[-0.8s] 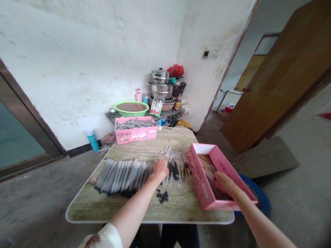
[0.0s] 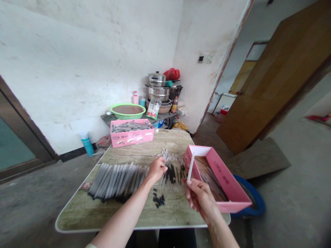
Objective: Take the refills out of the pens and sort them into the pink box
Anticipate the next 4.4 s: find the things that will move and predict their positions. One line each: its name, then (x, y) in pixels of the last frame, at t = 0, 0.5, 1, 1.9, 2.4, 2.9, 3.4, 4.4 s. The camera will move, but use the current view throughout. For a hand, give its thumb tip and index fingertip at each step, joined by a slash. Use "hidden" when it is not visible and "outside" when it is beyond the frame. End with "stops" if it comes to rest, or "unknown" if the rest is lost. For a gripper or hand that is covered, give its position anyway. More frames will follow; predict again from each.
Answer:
translucent pen barrel: (191, 167) (185, 163) (185, 166) (184, 168) (178, 172) (183, 167) (172, 180) (154, 175)
thin pen refill: hidden (166, 198) (169, 196) (168, 197) (165, 203) (172, 191) hidden hidden
left hand: (166, 169)/(167, 164) (174, 190)/(169, 184) (177, 192)/(171, 185) (175, 191)/(170, 184) (173, 185)/(168, 182) (169, 197)/(169, 200) (167, 182)/(166, 185) (154, 171)/(155, 171)
right hand: (188, 179)/(185, 185) (180, 172)/(175, 173) (181, 173)/(176, 174) (179, 176)/(175, 178) (173, 180)/(173, 190) (179, 174)/(177, 179) (170, 184)/(168, 193) (165, 199)/(163, 202)

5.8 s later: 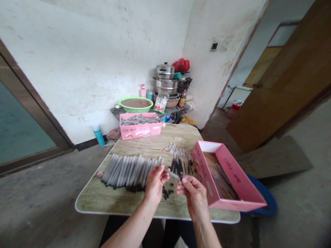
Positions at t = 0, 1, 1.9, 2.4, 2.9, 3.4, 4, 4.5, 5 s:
translucent pen barrel: (171, 173) (171, 174) (172, 175) (172, 175) (171, 176) (188, 171) (186, 172) (181, 175) (175, 176)
left hand: (166, 166)/(164, 169) (165, 166)/(166, 169) (167, 168)/(167, 171) (167, 168)/(167, 171) (168, 169)/(168, 172) (177, 152)/(176, 153) (175, 149)/(174, 148) (165, 161)/(166, 161) (164, 161)/(165, 161)
right hand: (183, 179)/(183, 180) (181, 179)/(181, 181) (186, 177)/(183, 187) (184, 177)/(182, 187) (183, 178)/(181, 191) (192, 180)/(187, 186) (193, 183)/(188, 190) (190, 187)/(191, 200) (186, 189)/(185, 200)

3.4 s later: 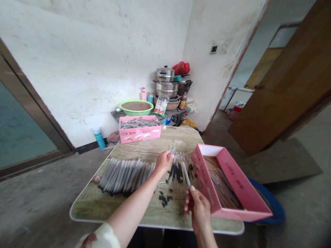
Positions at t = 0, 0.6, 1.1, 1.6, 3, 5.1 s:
translucent pen barrel: (187, 176) (185, 178) (179, 181) (174, 183) (170, 184) hidden
left hand: (176, 157)/(175, 157) (175, 153)/(173, 152) (163, 167)/(164, 166) (161, 167)/(163, 167) (167, 169)/(169, 169) (178, 171)/(174, 168)
right hand: (192, 187)/(187, 194) (192, 190)/(188, 197) (188, 194)/(190, 209) (184, 197)/(184, 209) (176, 196)/(174, 206) (208, 188)/(211, 188)

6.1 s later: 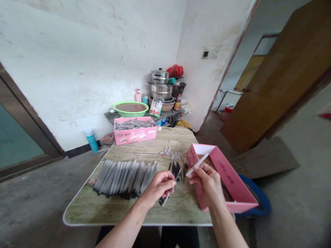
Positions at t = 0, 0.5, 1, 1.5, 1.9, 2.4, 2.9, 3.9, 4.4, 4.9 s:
translucent pen barrel: (197, 165) (191, 166) (186, 170) (169, 188) (166, 185) (160, 177) (157, 175) (170, 182) (173, 184) (166, 179)
thin pen refill: (170, 191) (169, 195) (171, 195) (176, 210) hidden hidden hidden hidden hidden hidden
small clear pen tip: hidden hidden hidden hidden hidden hidden (171, 153) (183, 190) (187, 194) (182, 190)
left hand: (176, 182)/(174, 183) (177, 187)/(174, 188) (179, 182)/(175, 181) (168, 170)/(168, 175) (166, 171)/(166, 175) (158, 166)/(157, 169) (154, 164)/(154, 167) (161, 171)/(161, 174) (163, 173)/(162, 175) (156, 170)/(155, 172)
right hand: (195, 167)/(194, 170) (190, 167)/(189, 170) (184, 170)/(186, 177) (173, 184)/(170, 195) (169, 195)/(172, 206) (171, 158)/(173, 158) (169, 155)/(170, 152) (183, 191)/(184, 190) (186, 193)/(187, 192) (185, 192)/(186, 193)

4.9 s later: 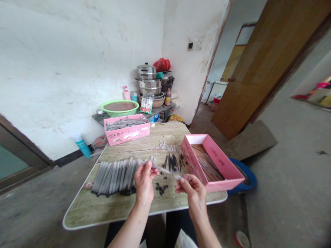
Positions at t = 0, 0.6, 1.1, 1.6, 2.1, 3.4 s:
translucent pen barrel: (163, 170) (151, 168) (154, 166) (170, 167) (178, 172) (171, 174)
left hand: (153, 163)/(152, 166) (149, 165)/(148, 165) (153, 166)/(154, 164) (164, 161)/(167, 161) (171, 164)/(174, 163) (163, 164)/(164, 166)
right hand: (182, 179)/(182, 180) (177, 175)/(176, 172) (171, 187)/(168, 187) (176, 188)/(174, 184) (178, 193)/(175, 188) (183, 186)/(183, 184)

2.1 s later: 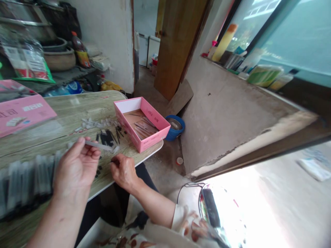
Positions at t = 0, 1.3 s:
translucent pen barrel: (99, 146) (82, 154)
small black pen cap: (113, 161) (103, 157)
left hand: (85, 141)/(86, 139) (59, 148)/(70, 149)
right hand: (113, 165)/(109, 162) (101, 159)/(105, 156)

